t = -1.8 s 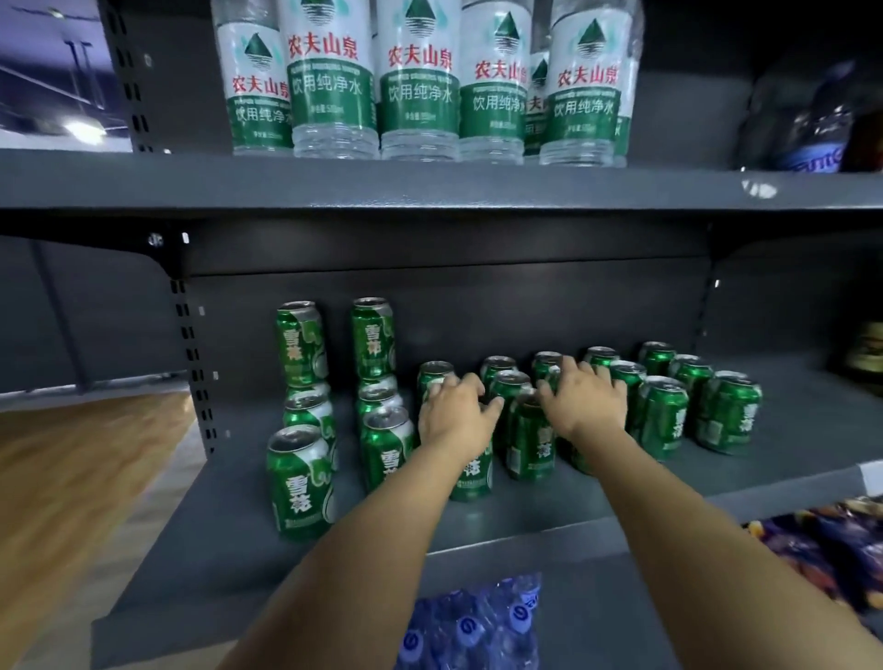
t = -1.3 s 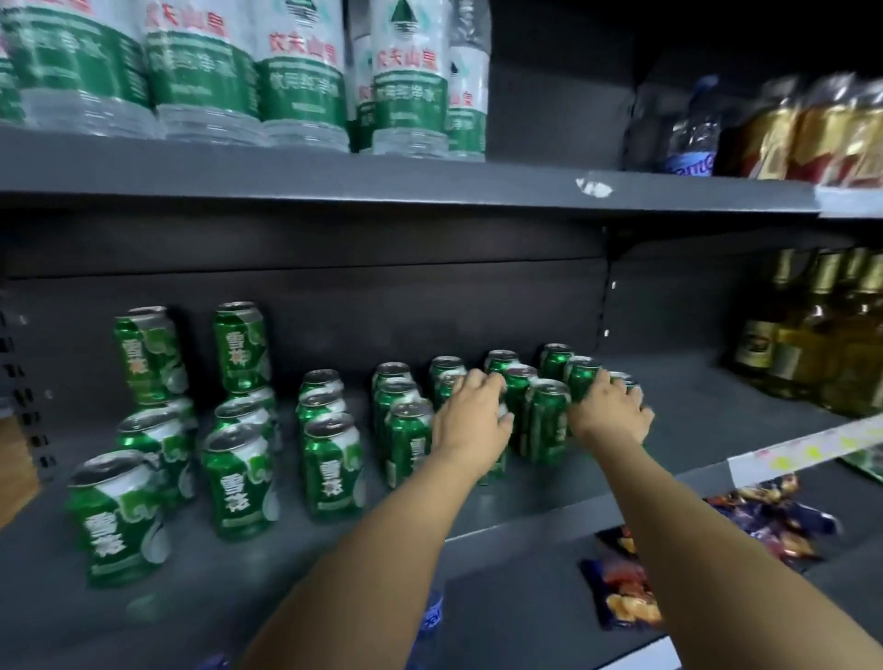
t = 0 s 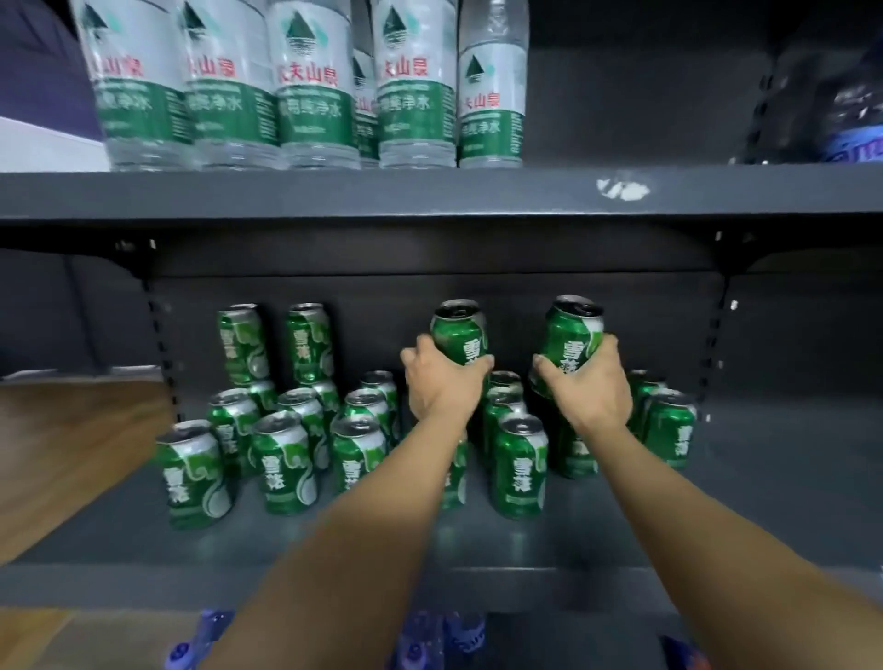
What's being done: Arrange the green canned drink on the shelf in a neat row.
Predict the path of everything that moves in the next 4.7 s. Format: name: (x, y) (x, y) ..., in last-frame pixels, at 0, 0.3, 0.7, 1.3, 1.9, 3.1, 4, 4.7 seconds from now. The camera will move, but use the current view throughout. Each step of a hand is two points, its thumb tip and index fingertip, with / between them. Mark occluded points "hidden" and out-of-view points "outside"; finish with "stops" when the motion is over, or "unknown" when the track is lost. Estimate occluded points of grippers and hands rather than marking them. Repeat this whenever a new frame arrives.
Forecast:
green beer can: (459, 341) (375, 330) (375, 334) (371, 337) stops
green beer can: (570, 344) (455, 325) (437, 331) (441, 334) (440, 335) (445, 342) stops
green beer can: (454, 472) (454, 472) (454, 472) (454, 472) (454, 472) (454, 472) (510, 345) (506, 333)
green beer can: (520, 466) (520, 466) (520, 466) (520, 466) (520, 466) (520, 466) (619, 331) (584, 337)
left hand: (491, 354)/(433, 344) (401, 341)/(356, 326) (399, 341)/(354, 325) (395, 351)/(357, 344) (394, 357)/(358, 345) (486, 407)/(466, 373) (543, 346)/(479, 339) (530, 338)/(479, 321)
right hand: (534, 352)/(584, 349) (434, 344)/(486, 321) (420, 350)/(461, 335) (420, 356)/(460, 339) (420, 362)/(458, 345) (515, 424)/(545, 403) (594, 332)/(645, 323) (567, 343)/(592, 321)

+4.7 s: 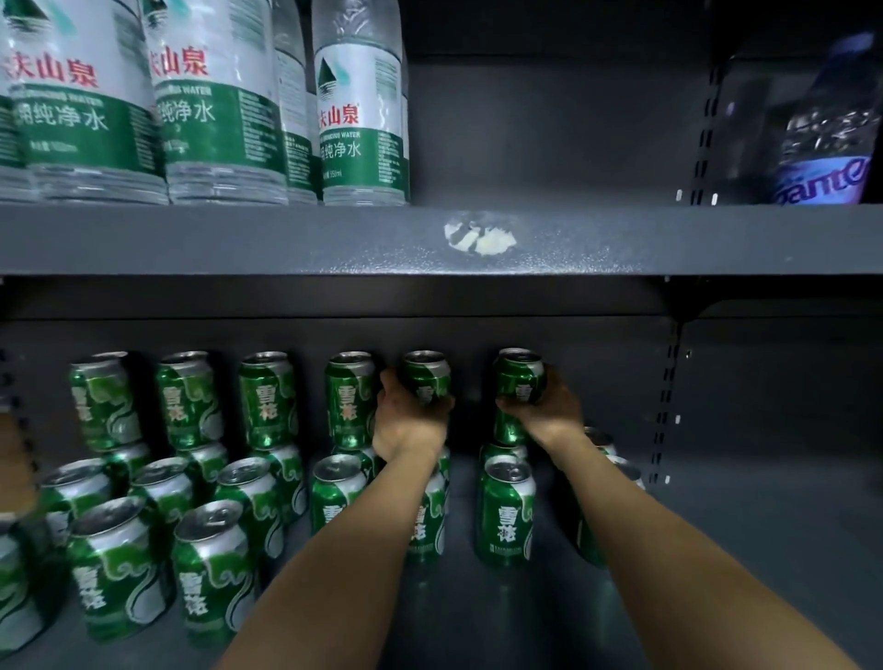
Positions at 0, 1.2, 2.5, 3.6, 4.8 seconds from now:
green beer can: (506, 510) (506, 510) (620, 392) (599, 397) (599, 397)
green beer can: (607, 514) (607, 514) (613, 499) (578, 498) (510, 507)
left hand: (451, 395)/(395, 373) (439, 429)/(417, 408) (650, 517)/(573, 455) (611, 530)/(563, 496) (217, 526)/(160, 501)
right hand: (496, 400)/(529, 372) (510, 424)/(541, 422) (594, 391)/(635, 367) (594, 449)/(614, 445) (269, 572)/(303, 507)

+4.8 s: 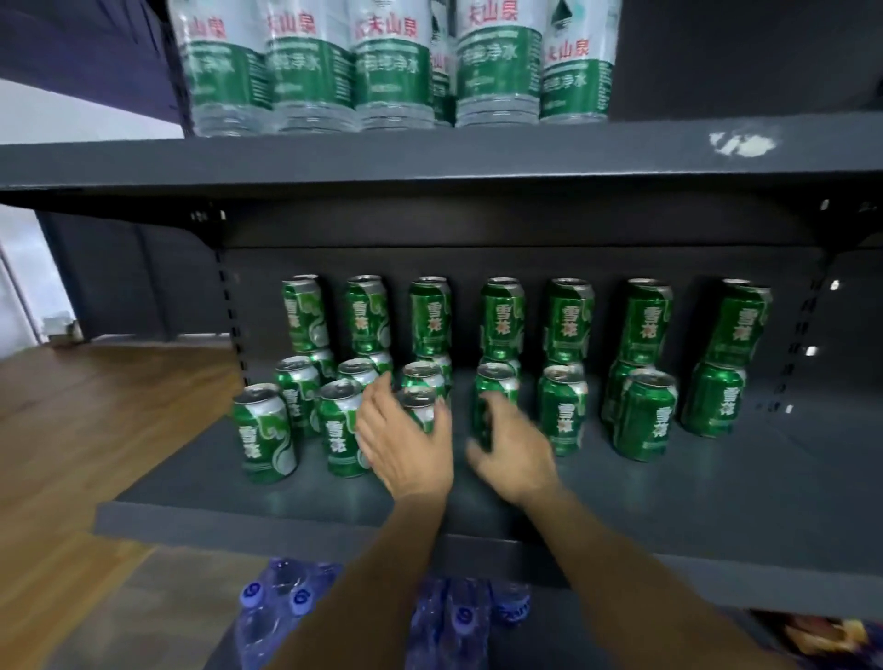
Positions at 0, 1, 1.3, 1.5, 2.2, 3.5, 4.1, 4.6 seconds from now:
green beer can: (418, 412) (751, 406) (733, 414) (732, 416) (517, 345) (352, 322) stops
green beer can: (263, 432) (263, 432) (263, 432) (263, 432) (258, 443) (294, 318) stops
left hand: (434, 397)/(386, 378) (647, 404)/(617, 393) (665, 408)/(627, 394) (625, 416)/(609, 410) (301, 379)/(250, 358) (308, 313)/(264, 286) (313, 325)/(266, 314) (316, 335)/(276, 332)
right hand: (464, 438)/(479, 396) (708, 419)/(763, 414) (701, 430)/(739, 417) (700, 427)/(741, 423) (482, 355)/(539, 354) (336, 330)/(374, 336) (328, 333)/(367, 344) (325, 335)/(371, 340)

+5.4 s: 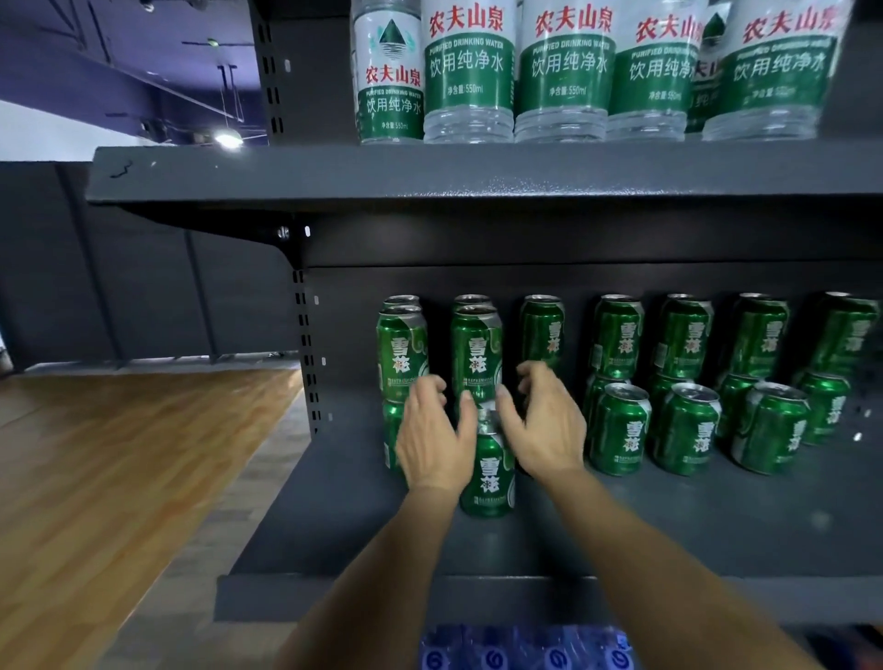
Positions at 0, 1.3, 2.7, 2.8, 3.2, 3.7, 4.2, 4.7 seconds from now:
green beer can: (770, 428) (770, 428) (772, 426) (771, 425) (789, 387) (644, 349) (636, 350) (636, 350)
green beer can: (487, 470) (553, 353) stops
left hand: (465, 389)/(444, 387) (561, 430)/(521, 399) (662, 439)/(591, 404) (658, 441)/(590, 405) (650, 430)/(587, 401) (641, 429)/(584, 402) stops
right hand: (500, 381)/(518, 365) (535, 359)/(583, 334) (749, 437)/(797, 421) (747, 434)/(793, 419) (761, 390)/(808, 387) (626, 348)/(663, 338) (612, 345)/(661, 348) (612, 358)/(657, 352)

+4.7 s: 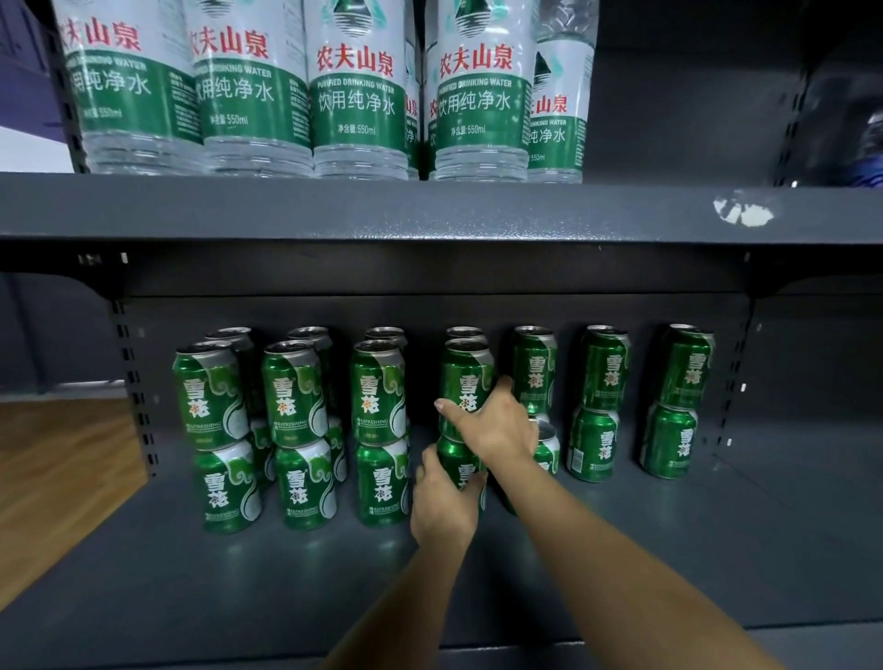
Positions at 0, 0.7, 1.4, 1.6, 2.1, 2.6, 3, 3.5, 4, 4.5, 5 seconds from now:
green beer can: (686, 366) (686, 366) (686, 366) (686, 366) (685, 362) (727, 361) (684, 374) (586, 374) (539, 385) stops
green beer can: (669, 439) (669, 439) (669, 439) (669, 439) (673, 423) (707, 452) (678, 456) (710, 476) (738, 462) (738, 462) (648, 459)
left hand: (478, 467)/(436, 442) (476, 484)/(442, 468) (647, 462)/(602, 437) (654, 466)/(638, 451) (677, 440)/(643, 420) (703, 464)/(636, 436) (656, 470)/(593, 446) (625, 488)/(609, 468) (554, 455)/(497, 435) (558, 462)/(503, 442) (555, 466)/(497, 445)
right hand: (438, 396)/(495, 388) (517, 403)/(549, 394) (684, 437)/(716, 421) (669, 418)/(714, 405) (664, 381)/(690, 379) (696, 377)/(724, 385) (651, 397)/(684, 393) (563, 397)/(586, 389) (518, 404)/(547, 401) (595, 399)/(637, 384) (600, 474)/(631, 456)

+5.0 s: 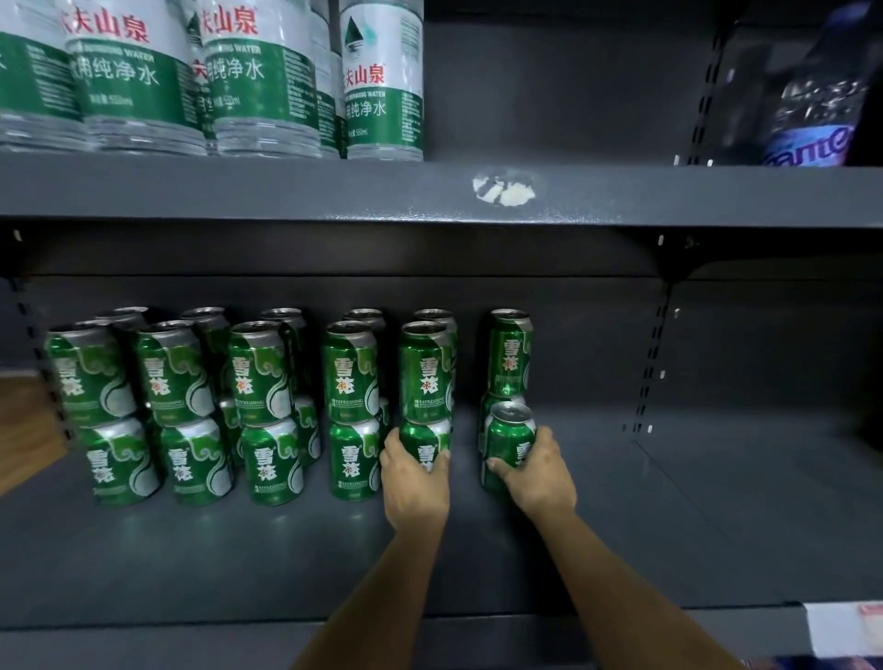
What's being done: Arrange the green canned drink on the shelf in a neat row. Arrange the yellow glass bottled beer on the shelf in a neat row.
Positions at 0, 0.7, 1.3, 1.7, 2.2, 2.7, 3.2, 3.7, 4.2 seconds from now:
yellow glass beer bottle: hidden outside outside outside outside (751, 399) (694, 391) stops
yellow glass beer bottle: hidden outside outside outside outside (865, 394) (772, 388) (770, 389) (808, 374)
left hand: (443, 450)/(392, 428) outside/(833, 468) outside outside outside (748, 399)/(689, 387) (706, 398)/(651, 385) (704, 397)/(653, 376) (687, 402)/(653, 377)
right hand: (490, 459)/(526, 442) outside outside outside outside (831, 400)/(872, 384) (742, 392)/(794, 376) (737, 394)/(788, 382) (735, 376)/(736, 349)

